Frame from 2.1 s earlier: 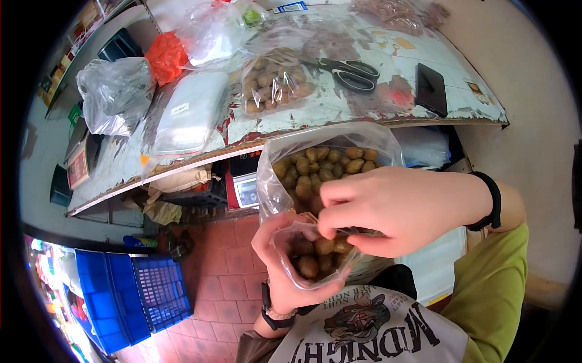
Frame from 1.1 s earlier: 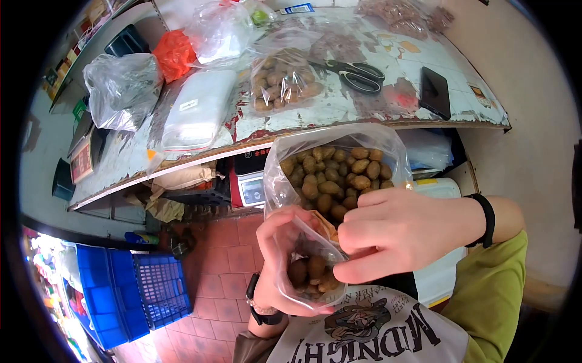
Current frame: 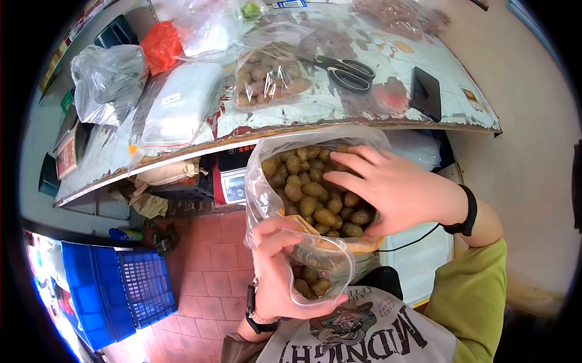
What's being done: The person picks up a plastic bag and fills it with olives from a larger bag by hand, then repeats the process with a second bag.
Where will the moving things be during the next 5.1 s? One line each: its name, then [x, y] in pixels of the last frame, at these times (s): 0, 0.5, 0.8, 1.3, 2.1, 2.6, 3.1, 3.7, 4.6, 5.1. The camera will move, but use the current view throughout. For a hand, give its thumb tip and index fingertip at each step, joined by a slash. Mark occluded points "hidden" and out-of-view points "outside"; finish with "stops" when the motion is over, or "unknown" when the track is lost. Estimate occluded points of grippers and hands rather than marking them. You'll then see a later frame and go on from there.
small clear zip bag: [318, 270] [318, 268] [318, 266] [315, 266] [303, 274] [296, 269] [300, 272] [308, 263] [313, 267] [336, 277]
handful of olives: hidden hidden hidden hidden [331, 241] [325, 257] [310, 265] hidden hidden hidden
left hand: [342, 289]/[298, 233] [340, 286]/[295, 227] [340, 283]/[293, 225] [339, 280]/[287, 228] [338, 279]/[279, 224] [336, 278]/[285, 223] [333, 280]/[278, 221] [338, 276]/[282, 216] [339, 284]/[291, 231] [270, 299]/[294, 286]
right hand: [372, 227]/[333, 175] [365, 215]/[330, 181] [359, 211]/[324, 174] [353, 213]/[320, 177] [341, 292]/[279, 234] [325, 285]/[304, 264] [313, 292]/[286, 260] [338, 271]/[318, 250] [347, 274]/[348, 268] [361, 255]/[360, 251]

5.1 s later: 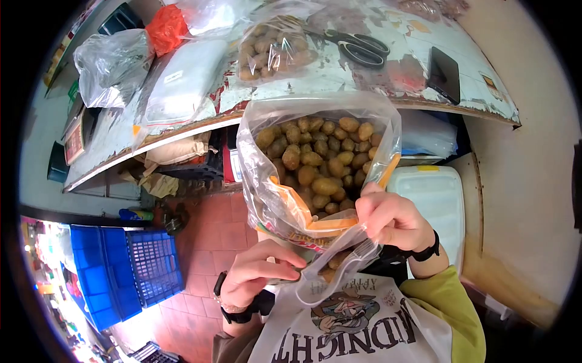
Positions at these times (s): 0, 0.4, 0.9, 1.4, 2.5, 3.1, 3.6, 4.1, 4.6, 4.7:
small clear zip bag: [336, 265] [345, 269] [358, 279] [281, 243] [240, 135] [289, 127] [278, 112] [275, 100] [271, 100] [270, 102]
left hand: [266, 284]/[292, 272] [309, 285]/[334, 274] [310, 307]/[317, 297] [170, 307]/[141, 287] [145, 210]/[119, 181] [212, 76]/[202, 52] [259, 200]/[235, 168] [248, 176]/[235, 160] [245, 170]/[233, 155] [241, 171]/[230, 156]
right hand: [366, 244]/[365, 239] [371, 245]/[370, 243] [374, 250]/[345, 214] [373, 235]/[349, 193] [301, 174]/[308, 150] [288, 191]/[294, 122] [286, 162]/[292, 112] [295, 150]/[301, 111] [290, 144]/[288, 110] [290, 143]/[290, 109]

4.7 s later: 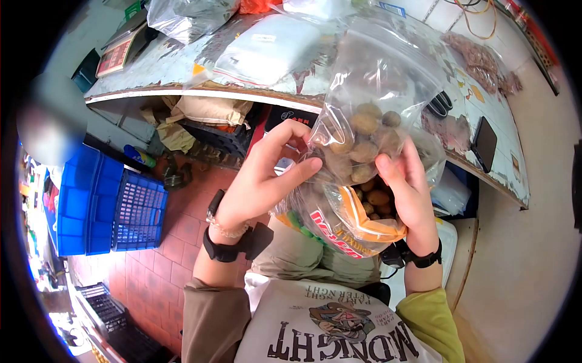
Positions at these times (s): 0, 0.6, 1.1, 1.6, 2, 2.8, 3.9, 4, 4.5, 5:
small clear zip bag: [373, 111] [361, 115] [358, 120] [356, 118] [355, 129] [376, 143] [386, 182] [386, 177] [406, 224] [328, 336]
large orange-trimmed bag of olives: [366, 201] [366, 201] [366, 201] [366, 201] [366, 201] [366, 201] [366, 201] [366, 201] [371, 183] [381, 185]
left hand: [318, 158]/[313, 139] [318, 188]/[316, 153] [320, 196]/[315, 146] [335, 176]/[316, 120] [325, 147]/[327, 124] [359, 209]/[341, 118] [341, 266]/[397, 268] [351, 261]/[397, 259] [372, 323]/outside outside
right hand: [378, 153]/[378, 123] [376, 160]/[377, 126] [373, 161]/[375, 129] [372, 166]/[377, 130] [376, 170]/[381, 137] [393, 170]/[398, 143] [385, 187]/[394, 155] [386, 186]/[392, 155] [409, 171]/[407, 151] [448, 174]/[442, 159]

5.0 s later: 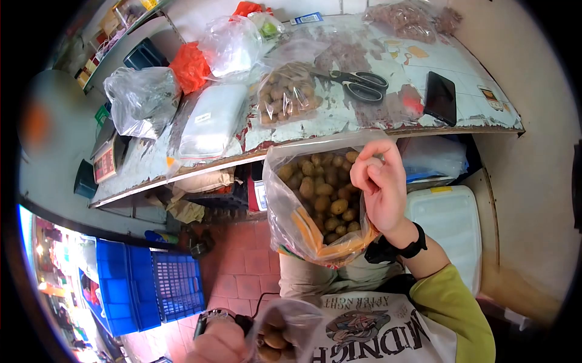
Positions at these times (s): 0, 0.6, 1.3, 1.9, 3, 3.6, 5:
small clear zip bag: [284, 331] [357, 273] [360, 274] [361, 277] [362, 274] [362, 272] [354, 286]
handful of olives: hidden hidden hidden hidden hidden [329, 199] [351, 284]
left hand: outside [336, 295]/[350, 301] [344, 290]/[347, 296] [339, 294]/[347, 299] [339, 292]/[349, 293] [339, 291]/[351, 290] [339, 300]/[352, 299]
right hand: [371, 163]/[362, 152] [372, 159]/[365, 151] [376, 204]/[354, 181] [387, 213]/[357, 186] [371, 210]/[354, 185] [341, 201]/[325, 186] [365, 290]/[348, 275]

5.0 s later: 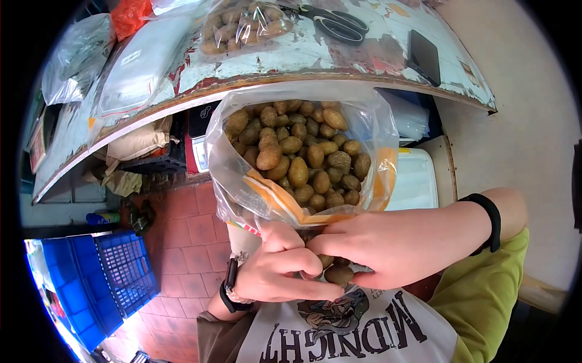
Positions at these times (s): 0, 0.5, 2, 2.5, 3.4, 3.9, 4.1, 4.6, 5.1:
small clear zip bag: [334, 269] [339, 260] [328, 254] [328, 254] [346, 260] [344, 257] [346, 252] [352, 254] [350, 256]
left hand: [318, 288]/[338, 289] [317, 287]/[339, 287] [326, 185]/[311, 152] [326, 177]/[319, 132] [320, 284]/[339, 287] [313, 277]/[325, 275] [316, 275]/[330, 272] stops
right hand: [354, 276]/[330, 258] [341, 209]/[349, 190] [302, 149]/[317, 127] [309, 151]/[324, 130] [317, 145]/[327, 133] [303, 209]/[252, 139] [309, 210]/[265, 152] [329, 200]/[290, 169] [320, 200]/[302, 183]

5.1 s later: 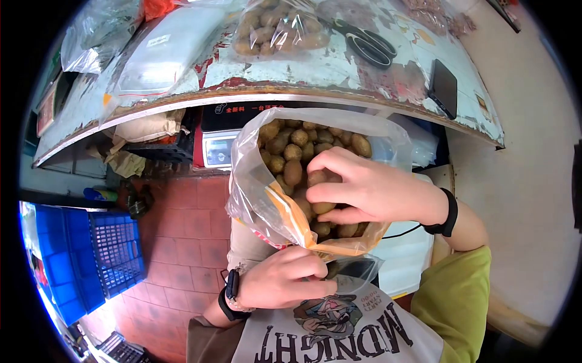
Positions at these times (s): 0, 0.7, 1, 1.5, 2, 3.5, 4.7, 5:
small clear zip bag: [351, 273] [351, 271] [340, 272] [336, 272] [341, 270] [346, 265] [343, 271] [335, 277]
few olives: [320, 189] [332, 143] [376, 289] hidden hidden hidden hidden hidden
few olives: hidden hidden hidden hidden hidden [341, 180] [388, 277] [353, 291]
left hand: [314, 289]/[333, 286] [317, 286]/[334, 282] [316, 287]/[334, 284] [316, 292]/[334, 289] [315, 294]/[332, 291] [314, 290]/[335, 286] [314, 296]/[330, 297] [314, 300]/[330, 302]
right hand: [330, 217]/[316, 198] [327, 149]/[313, 141] [390, 308]/[361, 298] [355, 286]/[354, 265] [378, 274]/[364, 257] [355, 180]/[326, 169] [381, 285]/[369, 267] [352, 298]/[335, 283]

